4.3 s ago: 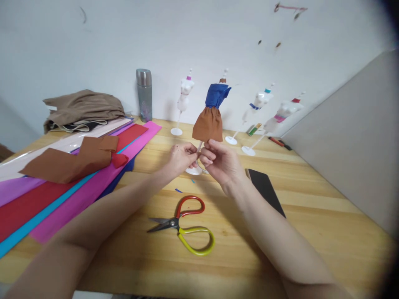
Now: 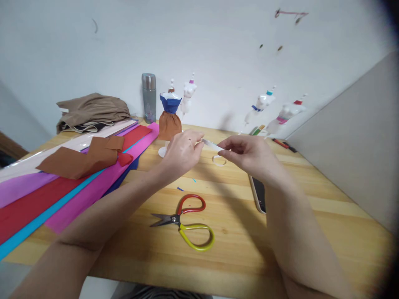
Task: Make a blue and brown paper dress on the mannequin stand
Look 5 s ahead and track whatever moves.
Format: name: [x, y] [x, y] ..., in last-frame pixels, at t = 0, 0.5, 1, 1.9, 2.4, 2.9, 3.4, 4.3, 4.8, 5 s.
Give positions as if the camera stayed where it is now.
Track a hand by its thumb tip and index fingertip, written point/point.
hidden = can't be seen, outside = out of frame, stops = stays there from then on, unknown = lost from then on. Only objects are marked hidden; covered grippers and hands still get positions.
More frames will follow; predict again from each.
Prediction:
white tape roll: [212, 145] [212, 145] [210, 148] [212, 155] [210, 155] [211, 149] [208, 148] [208, 147] [209, 150] [212, 153]
scissors with red and yellow handles: [179, 219] [179, 219] [179, 219] [179, 219] [179, 219] [176, 219] [181, 213] [222, 171] [220, 169] [223, 167]
left hand: [199, 143]/[204, 143] [209, 151]/[215, 149] [203, 144]/[203, 150] [205, 154]/[203, 158] [203, 151]/[205, 157] [204, 150]/[206, 154] [202, 147]/[205, 150] [201, 148]/[204, 151] [204, 151]/[204, 155] [205, 152]/[207, 155]
right hand: [218, 151]/[217, 154] [220, 150]/[215, 151] [217, 153]/[213, 154] [212, 156]/[213, 160] [226, 149]/[218, 145] [189, 223]/[177, 212] [200, 216]/[179, 210] [233, 170]/[214, 178] [232, 168]/[212, 176] [234, 165]/[217, 175]

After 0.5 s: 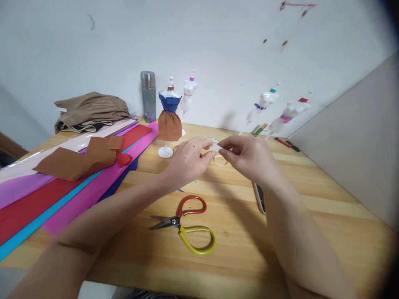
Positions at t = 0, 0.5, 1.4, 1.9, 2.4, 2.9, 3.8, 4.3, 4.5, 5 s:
white tape roll: [213, 145] [212, 148] [213, 156] [211, 155] [212, 150] [210, 149] [209, 148] [210, 151] [213, 154] [215, 151]
scissors with red and yellow handles: [179, 222] [179, 222] [179, 222] [179, 222] [176, 221] [181, 215] [224, 173] [221, 171] [224, 169] [225, 169]
left hand: [210, 152]/[216, 149] [204, 145]/[203, 150] [206, 154]/[204, 159] [203, 151]/[205, 157] [204, 150]/[207, 155] [203, 148]/[206, 150] [201, 148]/[204, 152] [204, 151]/[205, 155] stops
right hand: [221, 150]/[216, 151] [219, 153]/[214, 154] [213, 157]/[214, 160] [227, 150]/[220, 145] [189, 226]/[177, 214] [201, 220]/[179, 213] [235, 171]/[215, 179] [234, 169]/[213, 177] [237, 167]/[218, 177] [235, 167]/[215, 173]

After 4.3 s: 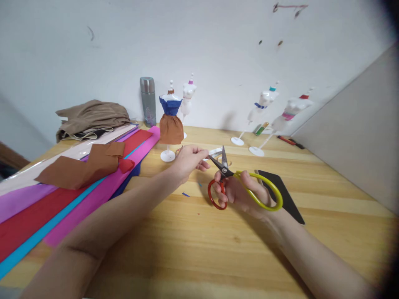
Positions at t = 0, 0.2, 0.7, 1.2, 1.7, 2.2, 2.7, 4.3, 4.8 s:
white tape roll: [214, 153] [217, 155] [219, 153] [215, 153] [213, 142] [227, 160] [215, 176] [220, 179] [220, 179]
scissors with red and yellow handles: [228, 173] [231, 171] [231, 171] [227, 174] [213, 191] [198, 190] stops
left hand: [208, 153]/[209, 157] [209, 154]/[212, 158] [211, 154]/[211, 158] [214, 154]/[213, 159] [208, 146]/[206, 151] [219, 162]/[211, 166] [211, 160]/[205, 163] unknown
right hand: [241, 171]/[219, 180] [244, 168]/[225, 179] [241, 168]/[220, 176] [226, 171]/[218, 179] [213, 196]/[213, 189] [252, 166]/[240, 154] [230, 178]/[219, 176] [226, 169]/[234, 177] [216, 153]/[221, 157]

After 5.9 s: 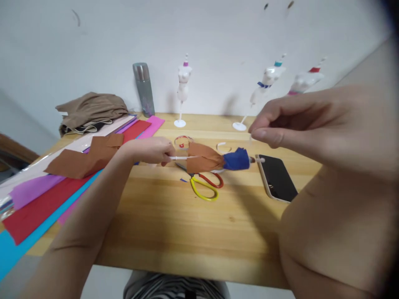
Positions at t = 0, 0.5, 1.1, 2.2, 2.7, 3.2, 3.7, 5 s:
mannequin in blue and brown paper dress: [213, 159] [206, 177] [206, 181] stops
small strip of tape: [251, 139] [217, 148] [207, 164] [204, 159] [201, 162] [202, 163] [201, 161] [205, 167]
left hand: [164, 159]/[163, 166] [166, 173]/[172, 177] [181, 160]/[179, 166] [193, 163]/[191, 168] [188, 163]/[190, 168] [190, 164]/[191, 169] [191, 165]/[190, 169] [192, 168]/[182, 175]
right hand: [245, 132]/[255, 139] [205, 141]/[216, 145] [198, 158]/[213, 162] [212, 171]/[209, 166] [211, 154]/[214, 152] [204, 161]/[219, 167] [206, 161]/[207, 159] [209, 168]/[220, 174]

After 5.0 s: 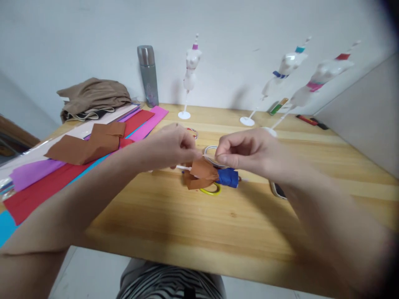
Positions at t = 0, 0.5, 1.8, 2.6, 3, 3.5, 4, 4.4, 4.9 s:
mannequin in blue and brown paper dress: [209, 175] [209, 175] [209, 175] [202, 172] [202, 169] [205, 172] [206, 180] [205, 181] [205, 182]
small strip of tape: [209, 157] [200, 181] [197, 180] [205, 172] [215, 163] [219, 151] [209, 164] [206, 163] [203, 168]
left hand: [195, 159]/[184, 166] [196, 185]/[192, 188] [194, 181]/[186, 184] [192, 163]/[190, 179] [175, 163]/[174, 168] [169, 161]/[173, 164] [177, 164]/[184, 166] [176, 161]/[179, 164] [199, 184]/[192, 189]
right hand: [214, 158]/[226, 166] [211, 181]/[204, 189] [206, 181]/[207, 188] [211, 174]/[210, 181] [220, 160]/[221, 167] [223, 152]/[226, 158] [211, 167]/[216, 173] [207, 166]/[213, 172] [207, 169]/[212, 177]

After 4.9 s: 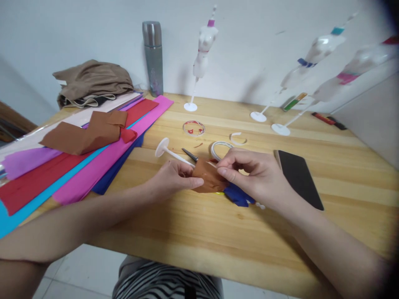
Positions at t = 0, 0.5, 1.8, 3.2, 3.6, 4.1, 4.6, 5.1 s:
mannequin in blue and brown paper dress: [213, 181] [215, 181] [212, 181] [209, 180] [206, 180] [210, 181] [209, 178] [202, 176]
small strip of tape: [213, 164] [212, 165] [206, 164] [200, 166] [201, 171] [198, 163] [192, 158] [194, 157]
left hand: [206, 182]/[199, 187] [205, 184]/[204, 181] [194, 179]/[186, 184] [196, 158]/[192, 175] [204, 166]/[193, 178] [199, 165]/[186, 173] [189, 153]/[179, 162] [195, 155]/[183, 164]
right hand: [217, 167]/[222, 175] [217, 166]/[220, 176] [211, 166]/[217, 175] [210, 167]/[211, 177] [209, 174]/[205, 180] [207, 188]/[198, 169] [220, 168]/[210, 147] [204, 176]/[198, 178]

